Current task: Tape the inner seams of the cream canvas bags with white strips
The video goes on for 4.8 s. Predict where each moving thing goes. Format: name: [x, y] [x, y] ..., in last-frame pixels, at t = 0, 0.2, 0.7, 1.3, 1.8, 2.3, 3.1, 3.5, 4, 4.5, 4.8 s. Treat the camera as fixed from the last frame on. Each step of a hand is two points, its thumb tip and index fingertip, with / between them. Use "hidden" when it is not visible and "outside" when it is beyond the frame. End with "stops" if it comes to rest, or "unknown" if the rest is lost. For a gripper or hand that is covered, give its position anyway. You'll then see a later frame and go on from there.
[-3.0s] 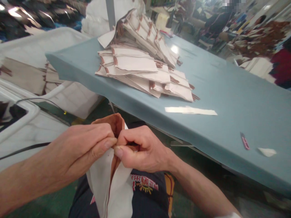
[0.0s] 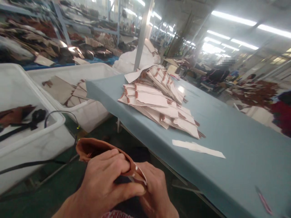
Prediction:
cream canvas bag with brown lining: [116, 159] [124, 165] [137, 162] [148, 170] [146, 169] [146, 180] [148, 161] [137, 164] [121, 155] [129, 158] [134, 160]
left hand: [148, 184]/[130, 181] [137, 174]/[129, 163] [127, 159]/[125, 142] [119, 159]/[119, 145] [118, 153]/[121, 147] [112, 136]/[129, 153] [138, 147]/[140, 152] [143, 156]/[139, 162] unknown
right hand: [130, 179]/[125, 173] [141, 168]/[137, 176] [151, 157]/[144, 161] [164, 155]/[157, 162] [165, 159]/[156, 168] [171, 154]/[159, 154] [170, 153]/[162, 159] [146, 166]/[141, 162] [127, 173]/[130, 165] [175, 141]/[176, 141] [177, 139]/[175, 142]

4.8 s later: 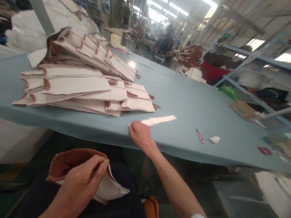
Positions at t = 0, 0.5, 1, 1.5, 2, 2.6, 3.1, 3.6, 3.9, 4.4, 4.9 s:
cream canvas bag with brown lining: [89, 176] [115, 164] stops
white tape strip: [156, 121] [154, 122] [156, 122] [155, 121] [153, 122] [153, 122] [152, 122] [156, 120] [157, 119] [183, 114] [186, 102]
left hand: [107, 162]/[106, 168] [126, 134]/[124, 133] [130, 128]/[129, 125] [129, 132]/[131, 125] [127, 137]/[131, 131] [123, 141]/[129, 131] [124, 141]/[129, 130] [124, 140]/[128, 130] [124, 139]/[128, 130] [124, 140]/[130, 130] [125, 137]/[126, 127]
right hand: [131, 126]/[130, 129] [128, 123]/[132, 130] [133, 121]/[136, 128] [145, 119]/[147, 126] [141, 123]/[142, 129] [134, 127]/[140, 126] [139, 126]/[141, 130] unknown

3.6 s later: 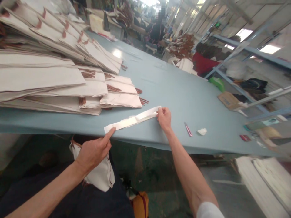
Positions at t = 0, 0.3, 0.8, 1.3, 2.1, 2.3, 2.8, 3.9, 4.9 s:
cream canvas bag with brown lining: [96, 168] [96, 168] [96, 168] [96, 168] [80, 184] [74, 192] [62, 208] outside outside
white tape strip: [145, 115] [147, 114] [172, 107] [174, 95] [61, 172] [82, 176] [85, 189] outside outside
left hand: [106, 141]/[112, 129] [107, 140]/[112, 129] [106, 141]/[114, 129] [106, 138]/[109, 126] [93, 198]/[102, 160] [43, 196]/[78, 160] [27, 213]/[65, 198] outside/[65, 185] outside

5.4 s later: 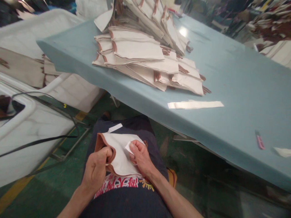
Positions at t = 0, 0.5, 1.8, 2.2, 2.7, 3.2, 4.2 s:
cream canvas bag with brown lining: [121, 154] [118, 157] [124, 147] [124, 147] [123, 147] [124, 147] [122, 145]
white tape strip: [130, 147] [127, 149] [126, 137] [127, 137] [125, 136] [126, 136] [127, 143]
left hand: [106, 147]/[103, 167] [110, 169]/[108, 176] [119, 140]/[124, 149] [119, 137]/[126, 146] [123, 140]/[124, 148] [123, 138]/[123, 149] [121, 141]/[124, 151]
right hand: [130, 142]/[131, 150] [125, 144]/[129, 151] [129, 135]/[134, 144] [129, 135]/[134, 143] [127, 135]/[133, 144] [126, 135]/[134, 144] [127, 136]/[131, 142]

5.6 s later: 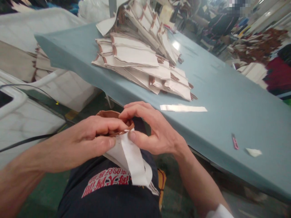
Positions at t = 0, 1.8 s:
cream canvas bag with brown lining: [123, 148] [127, 152]
white tape strip: [134, 160] [130, 175]
left hand: [116, 138]/[125, 147] [127, 143]/[118, 158]
right hand: [125, 135]/[121, 130] [139, 149]/[139, 153]

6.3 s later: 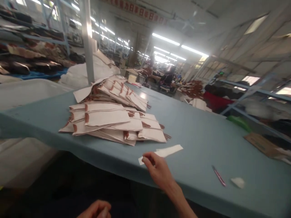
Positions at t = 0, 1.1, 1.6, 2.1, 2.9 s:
cream canvas bag with brown lining: [107, 116] hidden [137, 110] outside outside

